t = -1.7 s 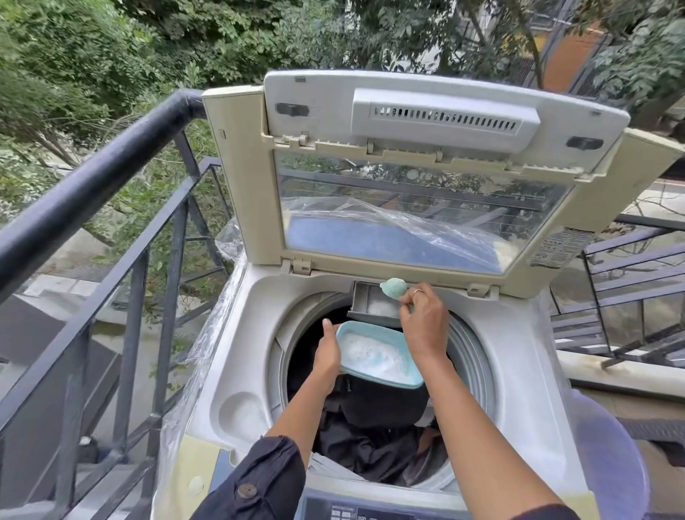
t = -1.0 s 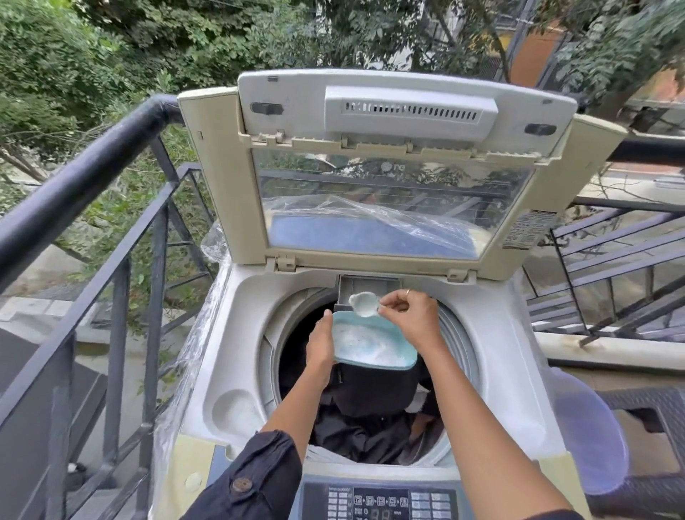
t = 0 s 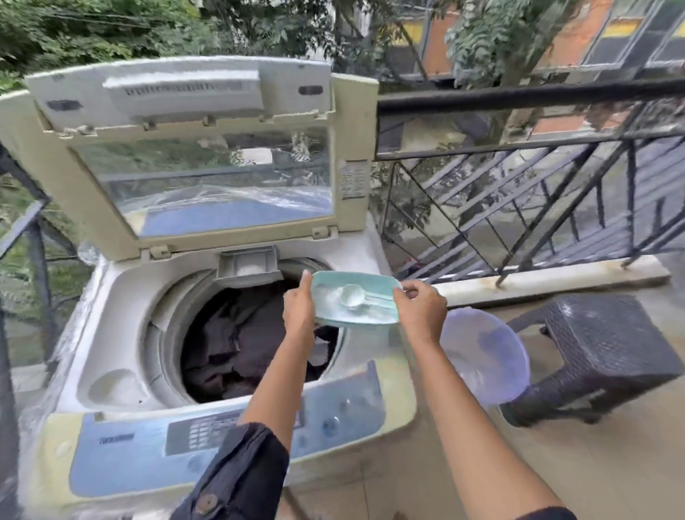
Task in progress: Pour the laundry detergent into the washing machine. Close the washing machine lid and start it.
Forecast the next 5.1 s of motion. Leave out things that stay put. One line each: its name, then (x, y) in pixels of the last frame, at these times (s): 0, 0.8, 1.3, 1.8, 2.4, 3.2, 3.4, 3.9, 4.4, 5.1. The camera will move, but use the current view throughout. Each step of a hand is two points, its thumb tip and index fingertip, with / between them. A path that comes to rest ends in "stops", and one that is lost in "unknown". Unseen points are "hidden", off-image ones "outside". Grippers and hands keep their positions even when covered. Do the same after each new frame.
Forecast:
light blue detergent tub: (355, 299) (550, 316) (621, 306) (613, 328) (596, 332) (600, 331) (600, 331) (600, 331) (600, 331) hidden
small mint green scoop: (361, 298) (565, 316) (631, 304) (621, 328) (603, 331) (604, 331) (604, 331) (604, 331) hidden hidden
left hand: (305, 266)/(316, 286) (508, 283)/(524, 289) (584, 267)/(601, 279) (590, 295)/(601, 300) (588, 304)/(589, 307) (583, 270)/(584, 271) (554, 256)/(560, 255) (465, 254)/(470, 250) (309, 276)/(315, 267) (188, 300)/(205, 295)
right hand: (400, 287)/(402, 287) (614, 323)/(614, 329) (677, 320)/(673, 326) (647, 346)/(645, 350) (618, 352)/(618, 353) (619, 293)/(619, 291) (599, 269)/(593, 267) (519, 253)/(514, 252) (371, 258)/(369, 262) (281, 271)/(280, 275)

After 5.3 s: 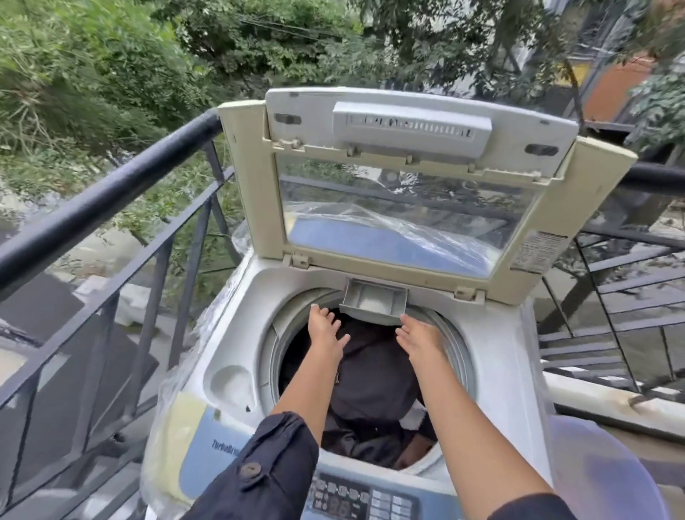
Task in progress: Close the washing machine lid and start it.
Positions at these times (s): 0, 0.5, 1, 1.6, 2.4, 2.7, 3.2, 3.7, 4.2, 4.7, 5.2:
grey detergent drawer: (375, 301) (374, 301) (372, 290) (370, 285) (376, 291) (376, 291) (376, 291) (376, 291) hidden hidden hidden
washing machine lid with window: (402, 202) (402, 202) (402, 202) (402, 202) (402, 202) (394, 206) (398, 205) (393, 210) (394, 234) (371, 321) (366, 354)
left hand: (317, 305)/(330, 308) (318, 282)/(331, 300) (315, 274)/(329, 287) (322, 271)/(328, 285) (335, 169)/(348, 178) (330, 109)/(346, 160) (364, 85)/(360, 155) (357, 104)/(346, 164) (328, 192)/(319, 223) (269, 393)/(279, 380) (253, 443)/(233, 437)
right hand: (398, 318)/(398, 326) (393, 316)/(395, 321) (400, 299)/(399, 299) (397, 291)/(400, 289) (435, 207)/(432, 211) (456, 128)/(456, 162) (455, 98)/(435, 140) (450, 125)/(442, 163) (487, 220)/(472, 242) (483, 413)/(484, 419) (450, 458)/(443, 483)

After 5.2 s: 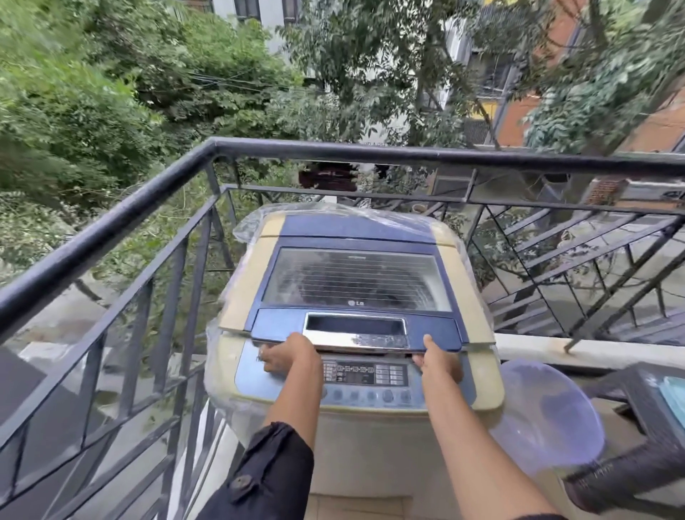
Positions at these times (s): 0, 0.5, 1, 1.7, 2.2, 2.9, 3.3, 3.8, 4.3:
left hand: (292, 341)/(274, 348) (297, 341)/(275, 344) (297, 350)/(282, 338) (295, 350)/(291, 338) (294, 359)/(295, 347) (290, 356)/(292, 348) stops
right hand: (423, 333)/(422, 351) (429, 337)/(424, 359) (438, 351)/(428, 363) (439, 364)/(433, 361) (451, 403)/(455, 371) (448, 391)/(453, 375) (444, 389)/(450, 368) (452, 390)/(466, 373) (453, 391)/(467, 373)

